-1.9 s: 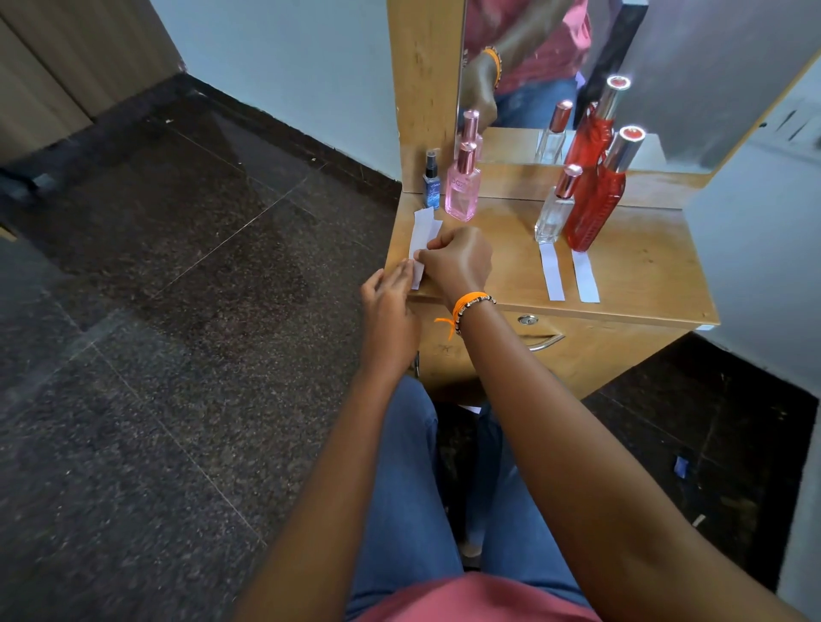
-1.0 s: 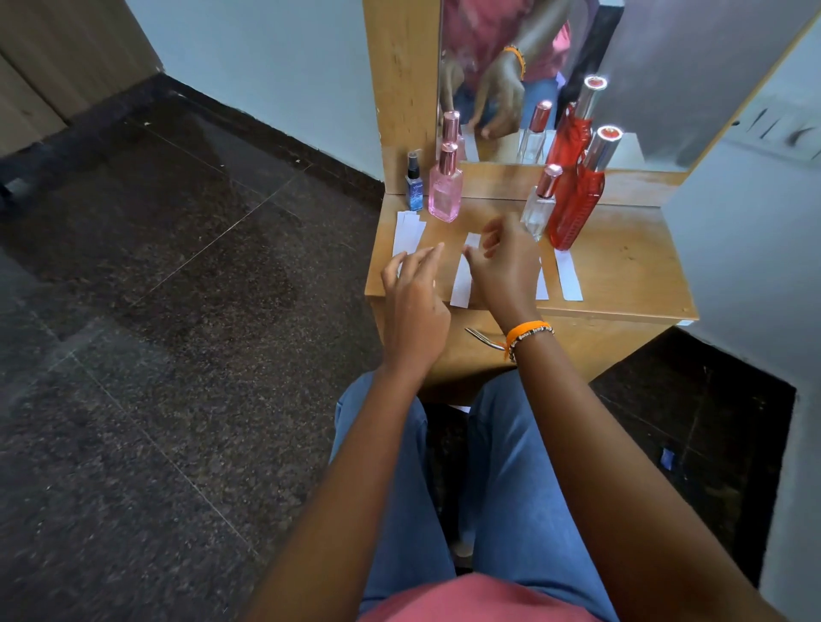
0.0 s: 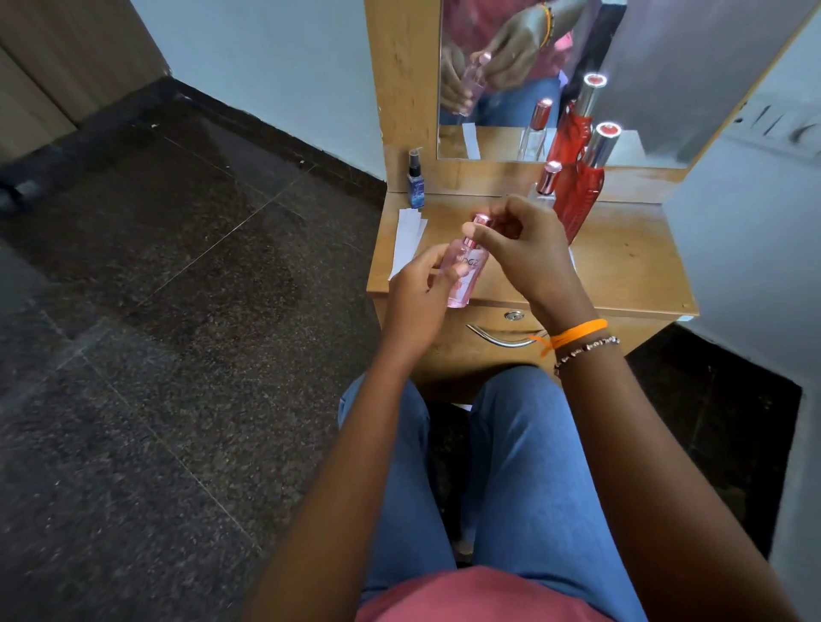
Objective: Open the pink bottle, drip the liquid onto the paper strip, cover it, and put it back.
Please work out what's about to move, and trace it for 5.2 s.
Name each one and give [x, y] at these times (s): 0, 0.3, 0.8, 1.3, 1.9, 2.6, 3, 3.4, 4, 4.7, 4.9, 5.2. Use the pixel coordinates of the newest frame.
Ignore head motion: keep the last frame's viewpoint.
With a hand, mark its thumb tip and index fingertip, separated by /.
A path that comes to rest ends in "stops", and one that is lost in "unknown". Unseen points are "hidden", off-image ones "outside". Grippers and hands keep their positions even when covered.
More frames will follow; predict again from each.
pink perfume bottle: [463, 272] [435, 279] [427, 272] [512, 279] [530, 271] [534, 274] [535, 272] [536, 278] [525, 286] [588, 269] [635, 267] [666, 262]
metallic pink cap: [478, 227] [471, 197] [448, 222] stops
white paper strip: [466, 266] [466, 266] [466, 266] [466, 266] [477, 309] [518, 305] [521, 292] [498, 290] [505, 297] [539, 303] [591, 298] [622, 271]
left hand: [462, 257]/[465, 247] [427, 261]/[443, 257] [423, 255]/[427, 248] [457, 248]/[470, 223] [476, 239]/[478, 231] [489, 254]/[494, 250] [508, 253]/[508, 248] [481, 265]/[483, 252] [497, 278]/[497, 258] [518, 277]/[513, 266] [567, 281]/[571, 274] [583, 268]/[604, 259]
right hand: [464, 226]/[471, 219] [470, 199]/[461, 179] [474, 234]/[459, 195] [500, 289]/[510, 242] [520, 276]/[519, 228] [498, 278]/[524, 238] [498, 273]/[513, 250] [512, 278]/[546, 234] [503, 302]/[507, 243] [556, 284]/[586, 228] [601, 281]/[632, 226] [624, 272]/[663, 219]

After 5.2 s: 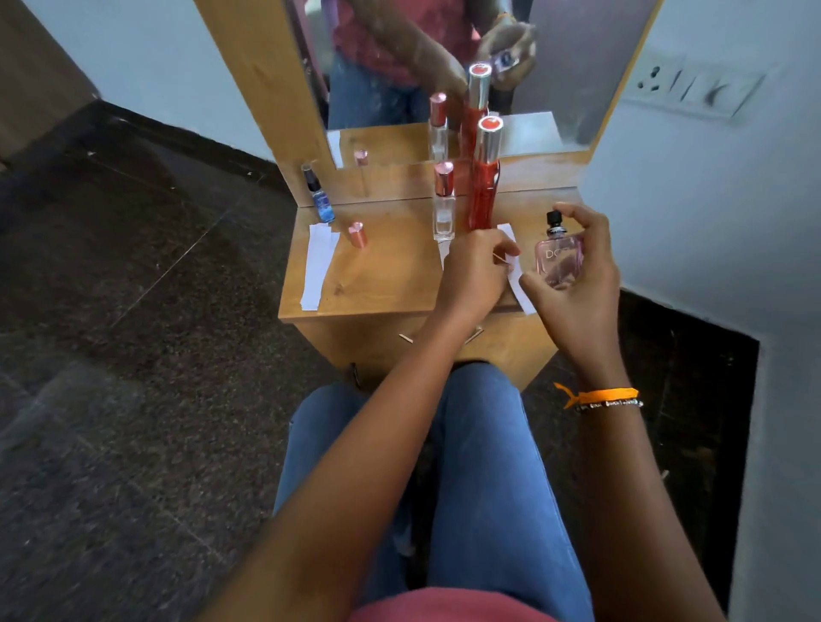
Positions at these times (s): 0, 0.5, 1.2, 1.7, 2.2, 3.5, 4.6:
pink perfume bottle: [558, 257] [558, 260] [532, 267] [433, 300] [426, 299] [483, 289] [510, 206]
metallic pink cap: [358, 235] [358, 235] [358, 235] [356, 229] [414, 271] [504, 253] [519, 170]
white paper strip: [516, 271] [508, 257] [502, 261] stops
left hand: [495, 266]/[516, 253] [511, 297]/[518, 279] [433, 267]/[439, 246] [362, 226]/[358, 227] [411, 257]/[421, 269] [477, 306]/[465, 266] [438, 296]/[453, 280]
right hand: [523, 270]/[554, 211] [524, 273]/[554, 212] [504, 284]/[524, 222] [418, 326]/[407, 263] [410, 324]/[398, 244] [485, 292]/[482, 263] [517, 240]/[516, 225]

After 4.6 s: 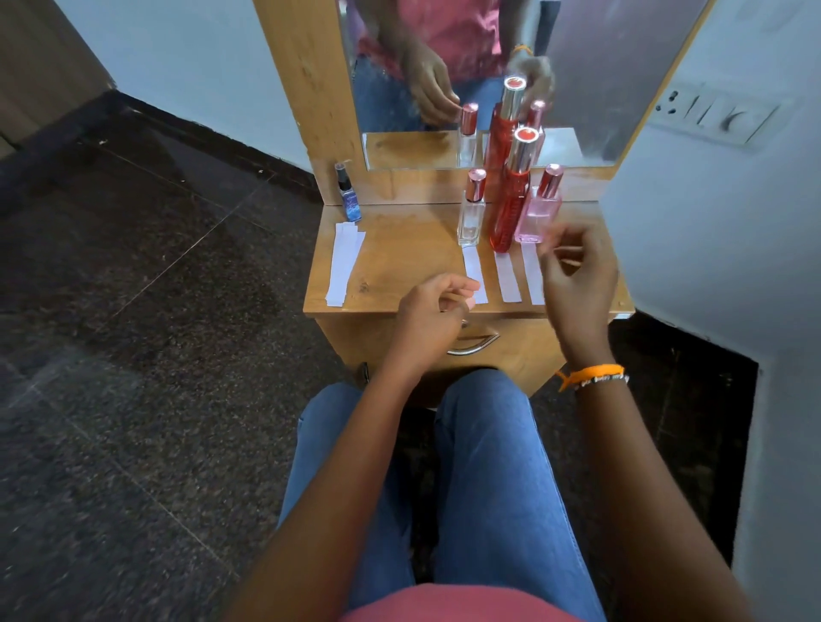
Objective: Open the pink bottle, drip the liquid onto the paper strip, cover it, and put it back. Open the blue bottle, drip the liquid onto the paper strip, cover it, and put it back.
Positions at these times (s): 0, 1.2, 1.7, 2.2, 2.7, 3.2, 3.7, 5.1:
white paper strip: hidden [351, 250] [352, 249] [400, 256] [418, 267] [416, 271] stops
small blue spray bottle: [350, 201] [350, 201] [350, 201] [350, 201] [350, 201] [349, 201] [383, 254] [402, 302]
small clear cap: [341, 173] [341, 173] [341, 173] [341, 173] [341, 173] [348, 170] [391, 217] hidden
left hand: [465, 299]/[480, 284] [344, 285]/[335, 250] [338, 274]/[333, 249] [380, 270]/[375, 279] [373, 264]/[377, 262] [338, 260]/[351, 252] [382, 263]/[391, 231] [405, 285]/[408, 272]
right hand: [545, 249]/[545, 234] [355, 238]/[350, 229] [356, 216]/[352, 221] [392, 234]/[401, 218] [409, 253]/[411, 224] [351, 199]/[358, 199] [378, 235]/[388, 242] [453, 271]/[444, 254]

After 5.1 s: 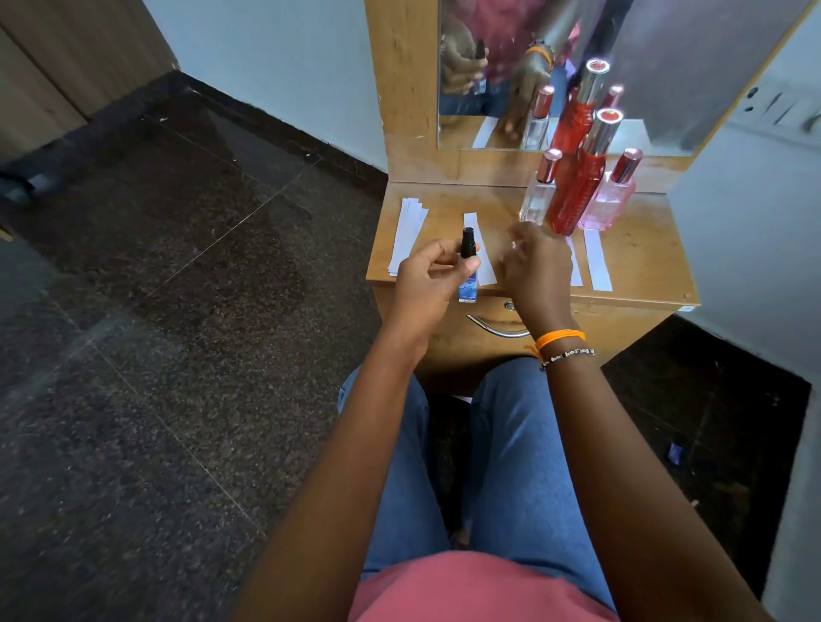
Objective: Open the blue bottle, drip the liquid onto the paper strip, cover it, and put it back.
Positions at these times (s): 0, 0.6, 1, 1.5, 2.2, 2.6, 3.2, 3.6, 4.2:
white paper strip: [481, 250] [481, 250] [487, 250] [456, 254] [486, 289] [490, 292] [494, 296] stops
small blue spray bottle: [468, 274] [521, 244] [541, 237] [540, 246] [519, 266] [522, 271] [525, 272] [525, 278] [540, 266]
left hand: [473, 258]/[476, 246] [470, 214]/[462, 200] [472, 214]/[468, 215] [462, 228]/[462, 224] [495, 263]/[487, 237] [499, 269]/[491, 239] [501, 271]/[493, 240] [503, 277]/[496, 246] [503, 279]/[495, 249]
right hand: [515, 252]/[506, 235] [508, 255]/[516, 240] [532, 250]/[526, 235] [540, 222]/[511, 216] [500, 273]/[493, 224] [503, 275]/[497, 236] [510, 275]/[502, 246] [512, 281]/[505, 244] [525, 273]/[532, 220]

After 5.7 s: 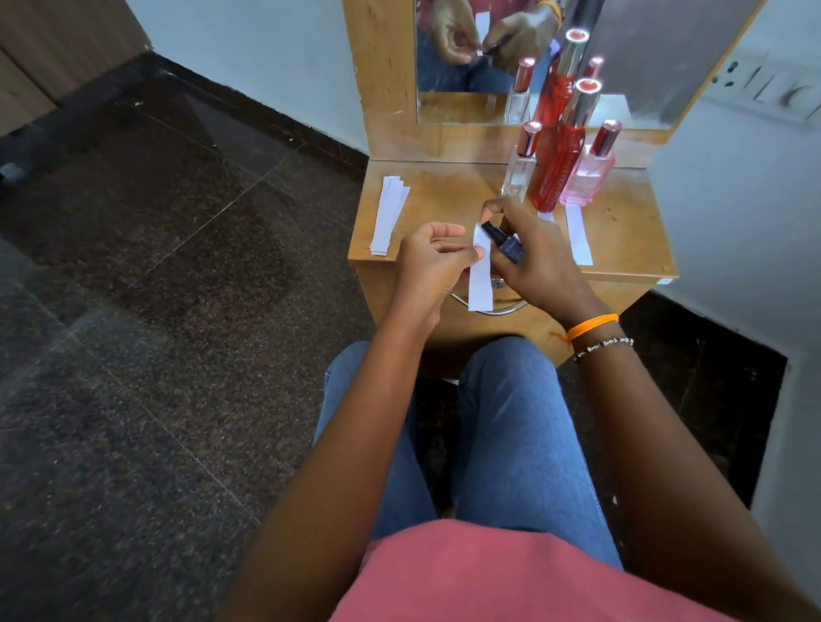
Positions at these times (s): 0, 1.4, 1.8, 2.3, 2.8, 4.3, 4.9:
white paper strip: [481, 268] [662, 205] stops
small blue spray bottle: [507, 245] [644, 220] [637, 220] [596, 251] [589, 254] [632, 218] [623, 185]
small clear cap: hidden hidden hidden [574, 212] [576, 226] [682, 178] [645, 151]
left hand: [482, 250]/[465, 231] [534, 238]/[535, 236] [565, 234]/[565, 230] [578, 210]/[577, 211] [582, 224]/[575, 228] [579, 223]/[589, 229] [567, 224]/[571, 224]
right hand: [489, 249]/[487, 221] [616, 222]/[653, 196] [611, 224]/[649, 196] [559, 250]/[597, 206] [553, 249]/[584, 200] [644, 190]/[654, 181] [613, 177]/[631, 170]

